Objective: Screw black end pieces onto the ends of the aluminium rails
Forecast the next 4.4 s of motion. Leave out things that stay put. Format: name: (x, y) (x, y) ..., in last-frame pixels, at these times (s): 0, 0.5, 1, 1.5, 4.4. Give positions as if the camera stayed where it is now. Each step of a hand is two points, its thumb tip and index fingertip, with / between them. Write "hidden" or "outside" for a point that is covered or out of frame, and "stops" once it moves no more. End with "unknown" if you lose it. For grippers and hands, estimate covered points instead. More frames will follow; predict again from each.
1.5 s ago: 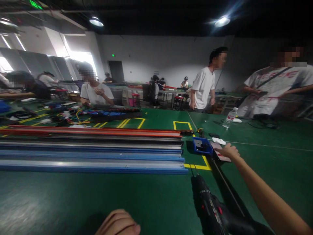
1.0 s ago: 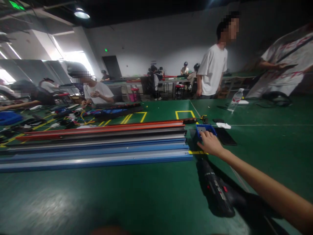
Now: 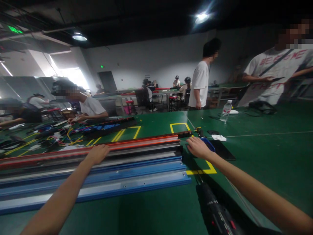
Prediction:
orange-edged aluminium rail: (93, 150) (94, 150) (92, 150) (93, 150) (101, 144)
left hand: (110, 150)/(110, 150) (116, 153)/(115, 149) (116, 154)/(115, 150) (114, 152)/(114, 149) (105, 143)/(101, 144)
right hand: (187, 148)/(186, 143) (170, 146)/(169, 142) (170, 147)/(170, 142) (171, 146)/(170, 143) (169, 139)/(169, 135)

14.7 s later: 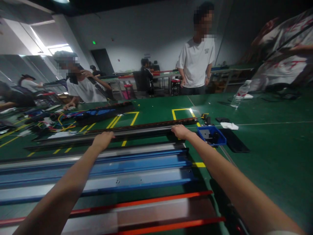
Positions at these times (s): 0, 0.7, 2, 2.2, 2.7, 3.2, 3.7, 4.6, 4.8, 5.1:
black-edged aluminium rail: (100, 155) (92, 156) (98, 148) (99, 148) (100, 145) (85, 150) stops
blue-edged aluminium rail: (98, 167) (98, 167) (98, 167) (98, 167) (98, 167) (98, 167) (81, 170) (83, 164) (84, 163) (85, 160)
left hand: (113, 137)/(112, 137) (110, 149)/(111, 150) (115, 141)/(120, 134) (115, 141)/(118, 137) (116, 139)/(117, 138) (115, 147)/(115, 141) (105, 159)/(105, 162) (114, 151)/(115, 148) (115, 148)/(117, 142) (116, 147)/(118, 142)
right hand: (171, 133)/(170, 129) (170, 145)/(169, 140) unknown

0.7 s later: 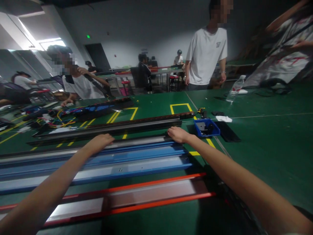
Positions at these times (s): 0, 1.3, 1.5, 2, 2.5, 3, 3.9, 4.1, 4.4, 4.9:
black-edged aluminium rail: (95, 148) (100, 141) (102, 140) (102, 137) (89, 141) stops
blue-edged aluminium rail: (95, 159) (95, 159) (95, 159) (95, 159) (95, 159) (85, 161) (86, 155) (88, 154) (88, 151) (91, 150)
left hand: (112, 142)/(113, 143) (116, 134)/(120, 128) (116, 134)/(119, 131) (117, 133)/(117, 132) (116, 140)/(115, 134) (107, 151)/(107, 153) (115, 143)/(116, 141) (116, 141)/(117, 135) (117, 140)/(119, 135) (117, 139)/(116, 140)

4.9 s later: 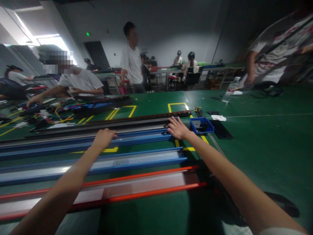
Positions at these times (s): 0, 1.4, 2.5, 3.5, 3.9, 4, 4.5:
orange-edged aluminium rail: (103, 193) (103, 193) (103, 193) (103, 193) (103, 193) (112, 191) (108, 190)
blue-edged aluminium rail: (90, 143) (102, 141) stops
blue-edged aluminium rail: (95, 166) (81, 168) (90, 154) (105, 151) stops
left hand: (115, 135)/(115, 136) (91, 157)/(94, 157) unknown
right hand: (167, 132)/(166, 125) (160, 150)/(161, 137) (165, 138)/(166, 128) (165, 137)/(165, 130) (200, 134)/(194, 128) (218, 154)/(210, 145) (254, 216)/(231, 182)

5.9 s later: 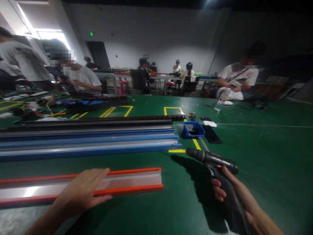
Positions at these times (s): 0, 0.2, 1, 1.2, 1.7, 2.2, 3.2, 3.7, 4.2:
orange-edged aluminium rail: (81, 187) (83, 186) (92, 181) (91, 181) (83, 181) (84, 181) (80, 181) stops
black cordless drill: (218, 164) (218, 172) (208, 171) stops
black end piece: hidden hidden hidden hidden hidden (191, 126) (180, 157) (167, 163) (165, 167)
right hand: (219, 169)/(214, 172) (217, 173)/(215, 182) (215, 178)/(228, 190) (206, 147)/(210, 152) (188, 129)/(187, 125) (189, 126)/(189, 123) (179, 150)/(179, 151) (174, 161)/(173, 163) (174, 162)/(173, 164)

